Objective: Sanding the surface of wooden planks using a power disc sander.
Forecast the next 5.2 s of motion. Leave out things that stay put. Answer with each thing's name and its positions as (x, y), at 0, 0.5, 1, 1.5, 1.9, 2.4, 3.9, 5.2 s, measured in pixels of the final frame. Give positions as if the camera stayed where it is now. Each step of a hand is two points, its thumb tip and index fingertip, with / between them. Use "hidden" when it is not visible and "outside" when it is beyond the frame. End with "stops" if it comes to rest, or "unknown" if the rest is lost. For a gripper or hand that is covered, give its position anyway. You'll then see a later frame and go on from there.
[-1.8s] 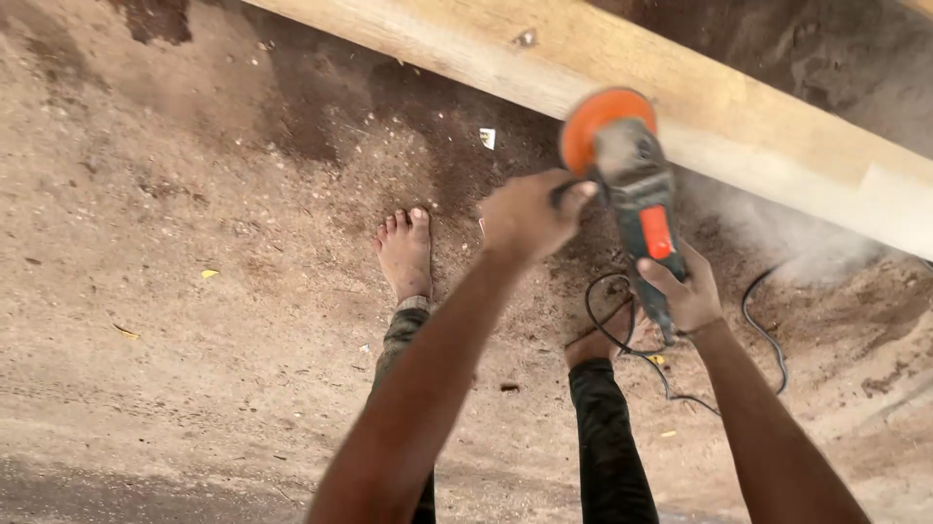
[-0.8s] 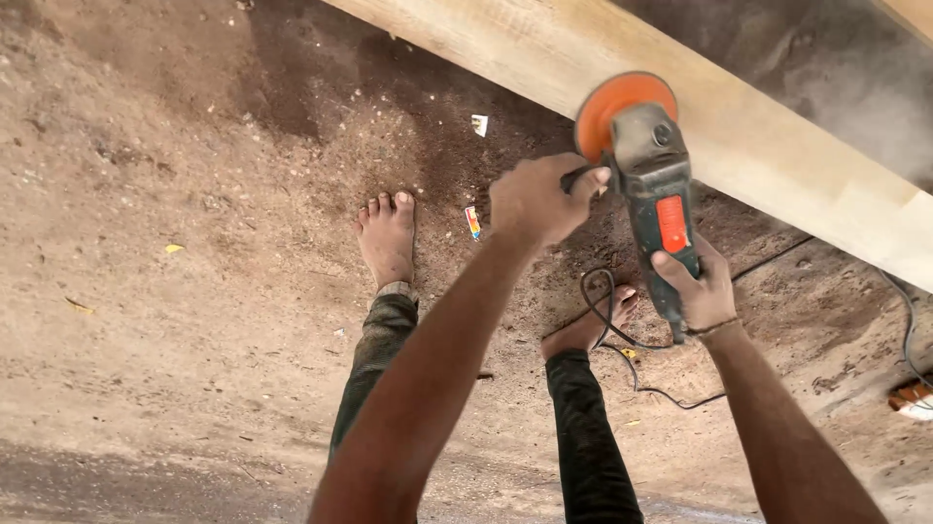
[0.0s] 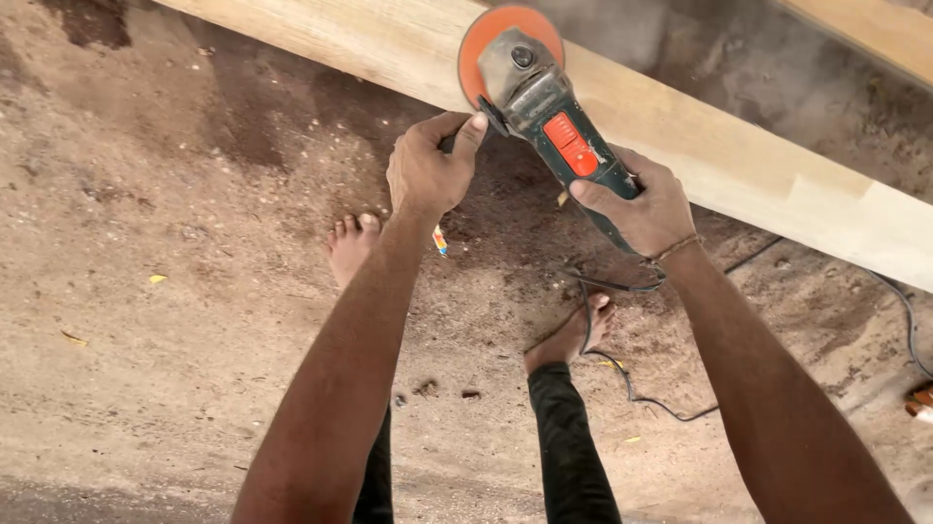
power disc sander with orange pad: (545, 108) (617, 149) (794, 179) (877, 215) (764, 206) (507, 110) (732, 182) (550, 132)
left hand: (484, 118)/(474, 124) (564, 155)/(546, 161) (754, 178)/(724, 181) (848, 201)/(810, 202) (758, 181)/(706, 186) (462, 79)/(435, 88) (706, 172)/(676, 174) (489, 109)/(480, 99)
right hand: (573, 190)/(585, 159) (638, 227)/(646, 195) (796, 257)/(797, 227) (859, 285)/(851, 272) (732, 270)/(714, 260) (501, 196)/(507, 177) (724, 254)/(723, 251) (541, 206)/(534, 196)

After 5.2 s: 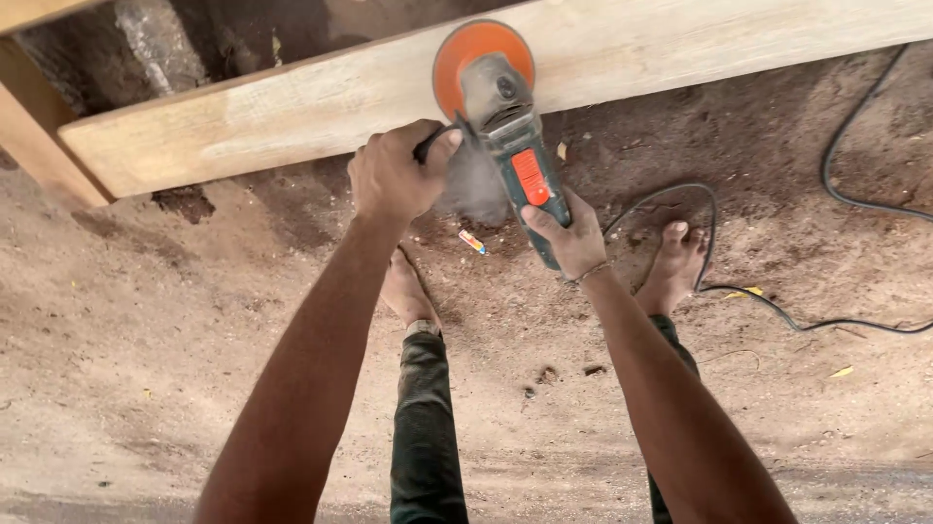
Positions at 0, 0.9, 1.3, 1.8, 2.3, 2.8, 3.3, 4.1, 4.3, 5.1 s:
power disc sander with orange pad: (515, 141) (618, 156) (836, 129) (561, 88) (299, 114) (216, 109) (162, 24) (169, 52) (239, 71) (194, 91)
left hand: (446, 148)/(442, 139) (566, 170)/(556, 168) (785, 112)/(754, 120) (503, 81)/(485, 92) (217, 125)/(225, 127) (189, 152)/(222, 162) (120, 85)/(154, 86) (139, 108)/(177, 114) (205, 126)/(237, 134) (181, 148)/(205, 149)
right hand: (526, 211)/(531, 197) (647, 231)/(678, 213) (826, 209)/(827, 204) (574, 165)/(574, 146) (344, 186)/(375, 172) (258, 167)/(299, 129) (241, 84)/(290, 43) (234, 102)/(286, 71) (302, 122)/(349, 103) (256, 144)/(300, 108)

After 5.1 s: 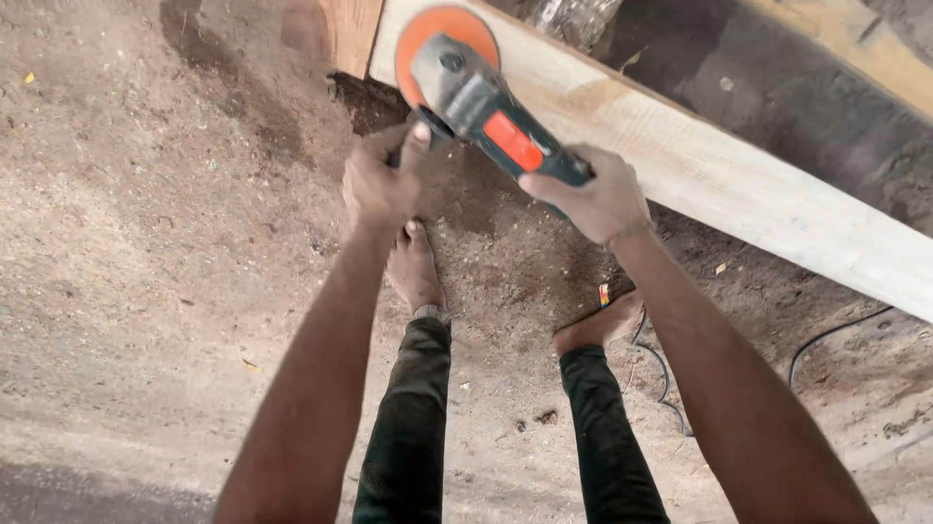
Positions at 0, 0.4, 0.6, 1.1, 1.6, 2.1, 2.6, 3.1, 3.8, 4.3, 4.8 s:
power disc sander with orange pad: (480, 105) (602, 184) (642, 208) (463, 71) (461, 104) (591, 236) (542, 200) (526, 161) (656, 273) (525, 217) (667, 293)
left hand: (421, 132)/(411, 134) (552, 188)/(537, 195) (596, 204)/(578, 212) (406, 87)/(396, 116) (402, 121)/(399, 130) (543, 239)/(537, 240) (501, 201)/(486, 202) (469, 168)/(458, 175) (627, 262)/(608, 269) (485, 229)/(476, 225) (629, 293)/(615, 287)
right hand: (531, 193)/(554, 177) (620, 258)/(633, 248) (645, 277)/(647, 268) (510, 157)/(534, 134) (503, 183)/(529, 160) (606, 301)/(614, 282) (555, 268)/(567, 246) (547, 239)/(568, 215) (654, 337)/(656, 331) (557, 284)/(574, 255) (669, 353)/(675, 340)

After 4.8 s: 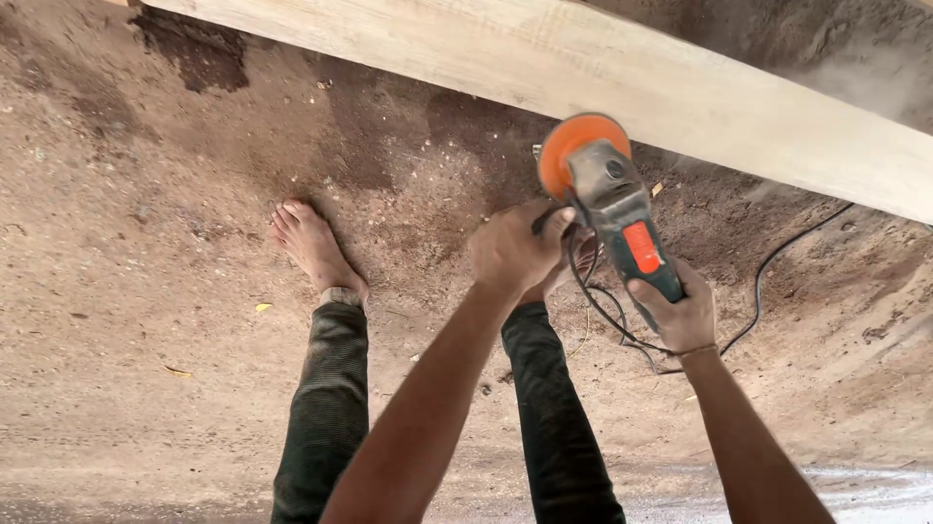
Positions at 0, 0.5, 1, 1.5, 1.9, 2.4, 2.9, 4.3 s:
power disc sander with orange pad: (621, 213) (427, 87) (616, 176) (469, 111) (700, 201) (553, 86) outside outside
left hand: (563, 218)/(553, 214) (371, 108)/(371, 128) (567, 182)/(550, 187) (414, 133)/(415, 160) (669, 198)/(648, 204) (491, 80)/(476, 88) outside outside
right hand: (633, 286)/(648, 270) (490, 183)/(510, 143) (635, 254)/(657, 236) (528, 196)/(555, 153) (686, 279)/(710, 257) (555, 187)/(586, 149) outside (546, 41)/(581, 4)

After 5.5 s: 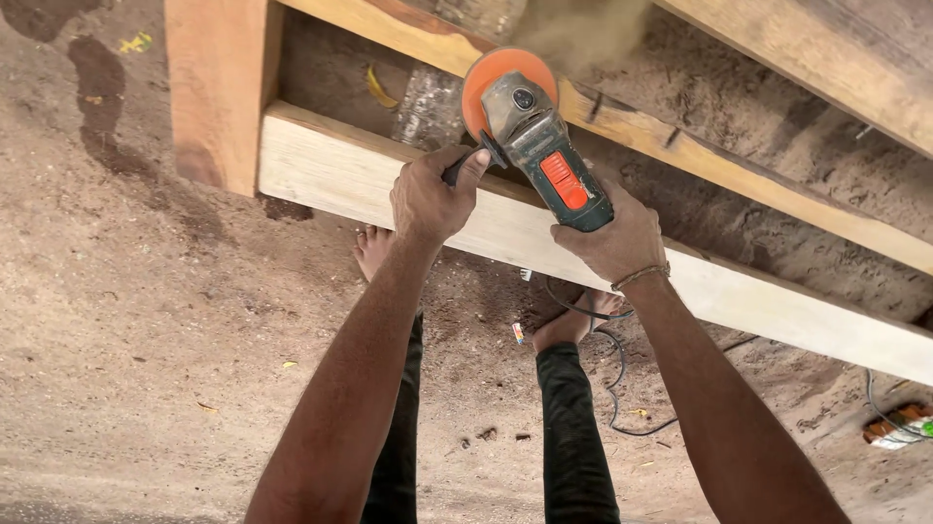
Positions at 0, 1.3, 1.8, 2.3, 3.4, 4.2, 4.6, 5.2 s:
power disc sander with orange pad: (538, 141) (578, 178) (359, 116) (554, 171) (748, 267) (460, 189) (649, 271) (744, 302)
left hand: (491, 151)/(476, 163) (539, 167)/(510, 166) (311, 125)/(299, 130) (509, 166)/(493, 170) (737, 251)/(697, 242) (418, 201)/(404, 193) (617, 274)/(596, 272) (729, 300)/(701, 293)
right hand: (555, 236)/(587, 182) (536, 251)/(555, 236) (382, 207)/(407, 170) (546, 252)/(574, 224) (685, 318)/(692, 310) (478, 275)/(504, 231) (643, 344)/(666, 310) (726, 364)/(743, 334)

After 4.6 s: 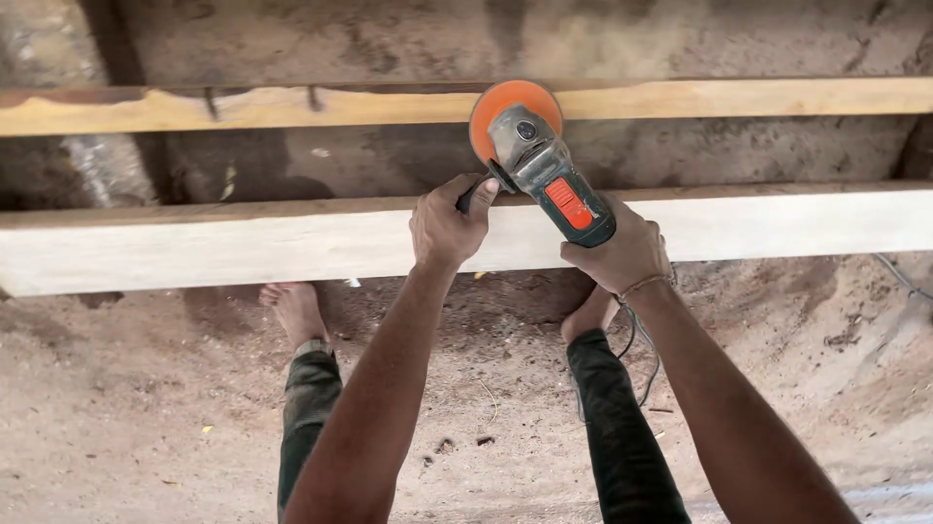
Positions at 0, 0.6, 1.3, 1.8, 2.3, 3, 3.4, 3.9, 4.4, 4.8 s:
power disc sander with orange pad: (542, 166) (699, 159) (499, 168) (342, 145) (708, 135) (851, 145) (662, 140) (840, 150) (759, 129) (754, 115)
left hand: (501, 182)/(489, 191) (665, 163)/(639, 169) (458, 170)/(437, 174) (306, 168)/(301, 177) (674, 151)/(649, 162) (834, 138)/(799, 143) (637, 162)/(614, 167) (812, 156)/(785, 164) (727, 145)/(712, 142) (711, 142)/(687, 155)
right hand: (567, 249)/(589, 202) (708, 239)/(725, 197) (505, 247)/(523, 211) (406, 228)/(421, 180) (740, 209)/(747, 173) (821, 219)/(830, 199) (728, 201)/(721, 159) (855, 223)/(860, 180) (795, 203)/(797, 158) (828, 175)/(814, 139)

